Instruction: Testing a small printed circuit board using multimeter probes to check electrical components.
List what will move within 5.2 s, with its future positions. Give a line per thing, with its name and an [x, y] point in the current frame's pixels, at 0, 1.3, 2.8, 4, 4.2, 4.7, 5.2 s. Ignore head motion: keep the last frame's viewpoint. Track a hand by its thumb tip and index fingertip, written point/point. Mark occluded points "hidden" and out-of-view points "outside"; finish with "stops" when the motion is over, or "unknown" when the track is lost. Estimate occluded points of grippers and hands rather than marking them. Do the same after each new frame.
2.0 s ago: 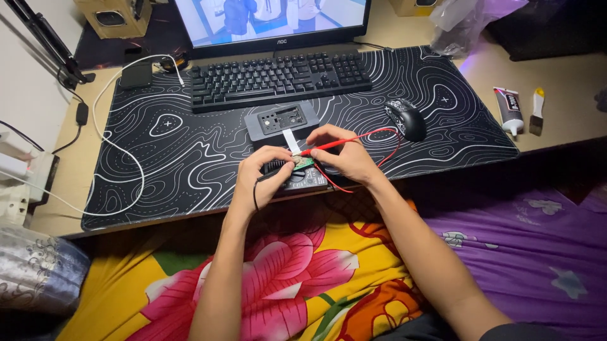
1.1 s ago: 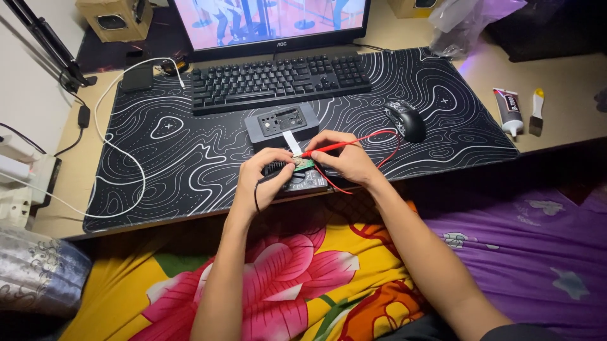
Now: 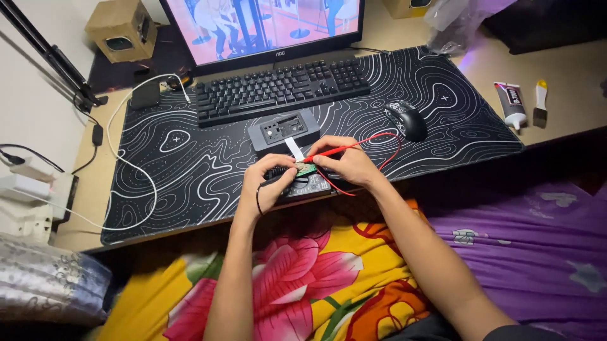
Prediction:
right hand: [313, 159]/[308, 154] [312, 159]/[308, 154] [313, 159]/[309, 153] [315, 156]/[314, 135] [317, 155]/[316, 131] [313, 157]/[311, 140] [311, 157]/[310, 143]

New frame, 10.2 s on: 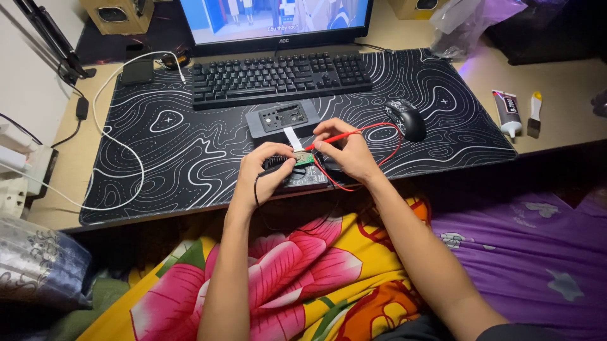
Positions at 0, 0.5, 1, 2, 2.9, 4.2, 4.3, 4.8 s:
right hand: [315, 144]/[314, 130] [315, 144]/[315, 130] [311, 147]/[311, 134] [308, 151]/[308, 139] [316, 145]/[314, 131] [311, 148]/[310, 136] stops

